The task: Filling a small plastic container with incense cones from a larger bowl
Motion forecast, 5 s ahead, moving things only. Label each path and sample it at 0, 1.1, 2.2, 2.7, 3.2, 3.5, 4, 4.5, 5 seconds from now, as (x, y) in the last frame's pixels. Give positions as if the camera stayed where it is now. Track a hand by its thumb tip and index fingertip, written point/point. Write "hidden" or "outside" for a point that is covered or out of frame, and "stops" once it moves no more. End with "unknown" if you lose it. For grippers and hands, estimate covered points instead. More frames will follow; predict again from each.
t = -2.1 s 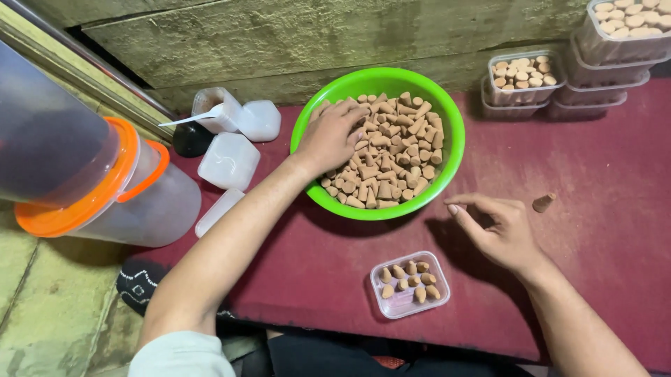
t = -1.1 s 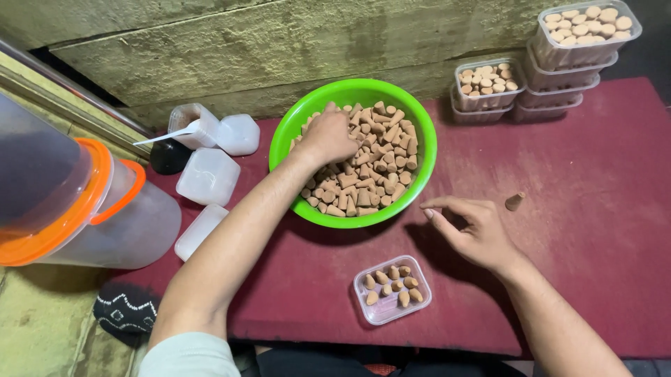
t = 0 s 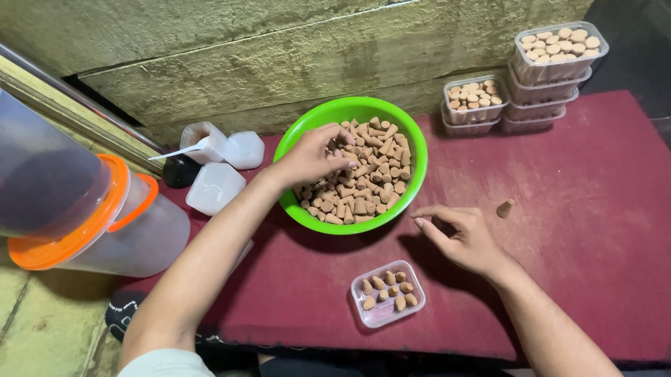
tan incense cone: hidden (426, 224) (407, 287) (388, 300) (394, 301) (397, 302) stops
tan incense cone: hidden hidden (391, 244) (391, 244) (391, 244) (391, 244) (391, 244) (380, 275) (368, 307)
tan incense cone: hidden (374, 242) (306, 275) (299, 279) stops
left hand: (351, 164)/(351, 142) (395, 248)/(395, 227) (320, 279)/(318, 265) (314, 277)/(313, 264) (303, 269)/(310, 261) (307, 269)/(309, 258) (297, 267)/(308, 259) (288, 259)/(298, 256) (296, 262)/(301, 254)
right hand: (415, 221)/(406, 214) (420, 233)/(426, 216) (389, 286)/(386, 278) (367, 292)/(371, 300) (371, 295)/(373, 300) (367, 320)/(377, 294) (393, 279)/(393, 277) (398, 248)/(394, 236) (358, 306)/(356, 305)

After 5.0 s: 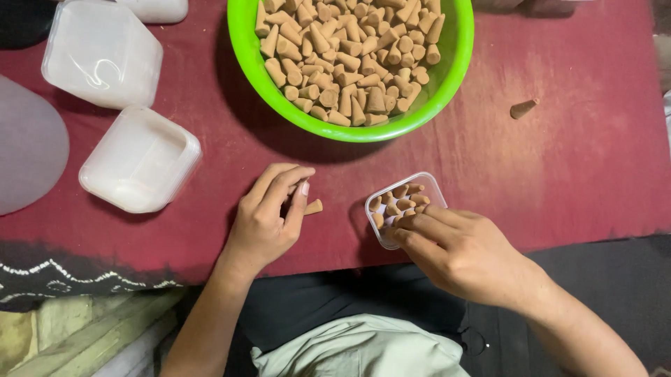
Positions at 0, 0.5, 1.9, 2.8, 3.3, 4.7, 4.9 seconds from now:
tan incense cone: (312, 207) (312, 207) (326, 210) (403, 250) (448, 266) (469, 185) (465, 190)
left hand: (306, 186)/(314, 174) (304, 184)/(317, 174) (319, 215)/(322, 202) (402, 246)/(386, 256) (432, 260)/(425, 260) (350, 184)/(340, 163) (353, 184)/(343, 163)
right hand: (405, 238)/(401, 237) (430, 232)/(423, 220) (477, 170)/(477, 163) (486, 219)/(489, 207) (457, 274)/(459, 256) (473, 185)/(480, 178) (472, 190)/(480, 185)

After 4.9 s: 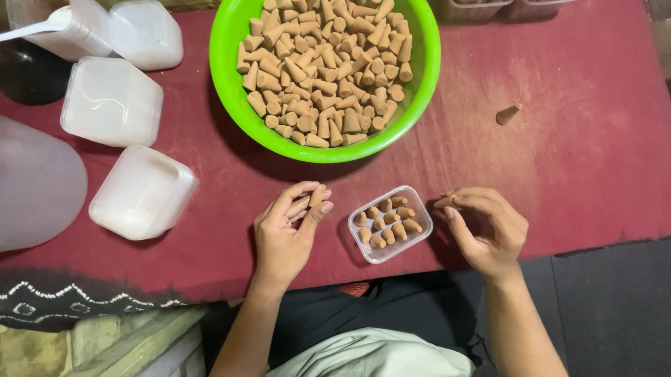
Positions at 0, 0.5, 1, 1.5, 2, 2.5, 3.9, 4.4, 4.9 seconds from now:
tan incense cone: (445, 202) (425, 220) (413, 218) (419, 223) stops
tan incense cone: (317, 196) (320, 200) (322, 201) (328, 209) (394, 296) (420, 213) (402, 201) stops
tan incense cone: hidden hidden hidden hidden hidden hidden hidden (313, 75) (381, 211)
left hand: (327, 204)/(317, 184) (335, 207)/(318, 187) (336, 208)/(319, 188) (339, 220)/(321, 195) (420, 314)/(398, 306) (348, 221)/(342, 220) (286, 94)/(309, 53) (313, 79)/(326, 69) (390, 220)/(398, 212)
right hand: (444, 203)/(452, 197) (426, 225)/(427, 224) (415, 231)/(418, 228) (433, 233)/(430, 227) (406, 312)/(409, 301) (427, 220)/(432, 220) (466, 165)/(469, 165) (476, 169)/(479, 168) (472, 171)/(471, 169)

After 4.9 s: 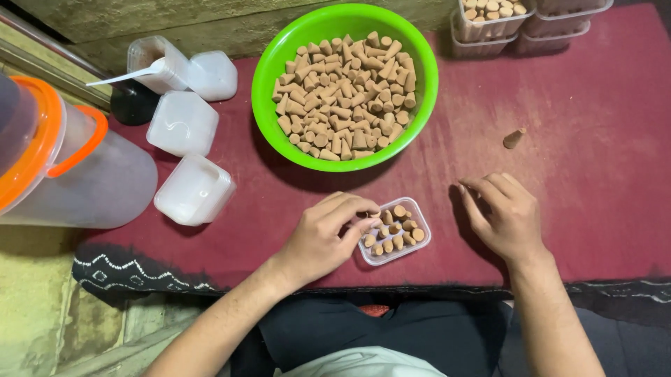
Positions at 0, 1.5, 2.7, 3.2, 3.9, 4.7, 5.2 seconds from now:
left hand: (375, 220)/(380, 212) (332, 116)/(336, 99) (353, 229)/(357, 226) (342, 232)/(346, 226) (338, 228)/(344, 217) (383, 253)/(383, 230) (386, 236)/(381, 217)
right hand: (464, 186)/(461, 184) (459, 190)/(461, 185) (381, 234)/(375, 227) (355, 230)/(354, 229) (362, 226)/(355, 229) (452, 212)/(447, 205) (456, 212)/(453, 204)

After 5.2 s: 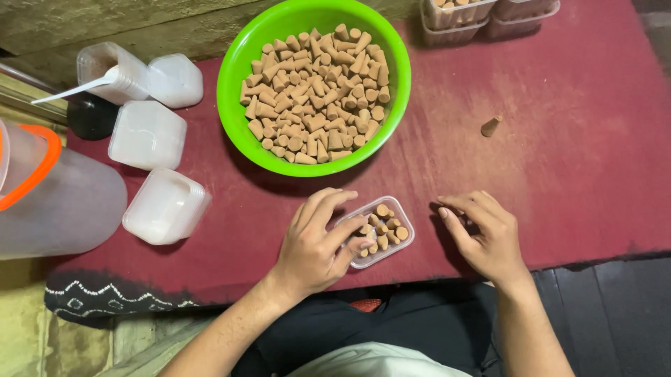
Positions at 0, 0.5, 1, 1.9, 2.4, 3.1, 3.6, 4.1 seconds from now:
left hand: (370, 240)/(364, 220) (370, 263)/(367, 223) (349, 288)/(358, 241) (360, 285)/(351, 223) (359, 292)/(358, 236) (349, 229)/(347, 223) (349, 230)/(351, 228) (343, 232)/(348, 219)
right hand: (440, 207)/(436, 200) (440, 208)/(435, 200) (435, 209)/(431, 202) (434, 209)/(429, 202) (432, 211)/(428, 202) (434, 211)/(428, 203) (432, 212)/(428, 204) (425, 206)/(420, 199)

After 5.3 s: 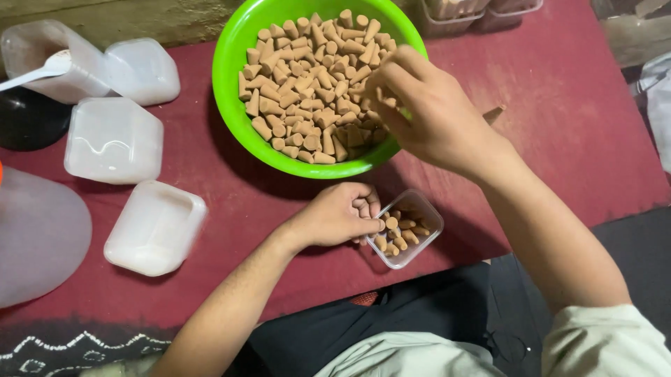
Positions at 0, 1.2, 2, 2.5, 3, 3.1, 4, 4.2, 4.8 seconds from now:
tan incense cone: (375, 96) (403, 237) (389, 232) (393, 234) (398, 236) (398, 236) (398, 236) (398, 236) hidden
tan incense cone: hidden hidden hidden hidden hidden hidden (386, 114) (429, 190) (437, 236)
left hand: (379, 227)/(372, 220) (380, 229)/(372, 225) (381, 229)/(374, 224) (384, 228)/(377, 225) (377, 219)/(376, 209) (391, 226)/(384, 225) (395, 117)/(396, 105) (427, 200)/(423, 198) (431, 245)/(429, 245)
right hand: (372, 102)/(371, 93) (405, 255)/(401, 241) (390, 232)/(377, 229) (388, 230)/(377, 222) (458, 211)/(459, 203) (458, 213)/(457, 211) (470, 215)/(466, 213) (470, 216)/(467, 210) (441, 240)/(446, 231)

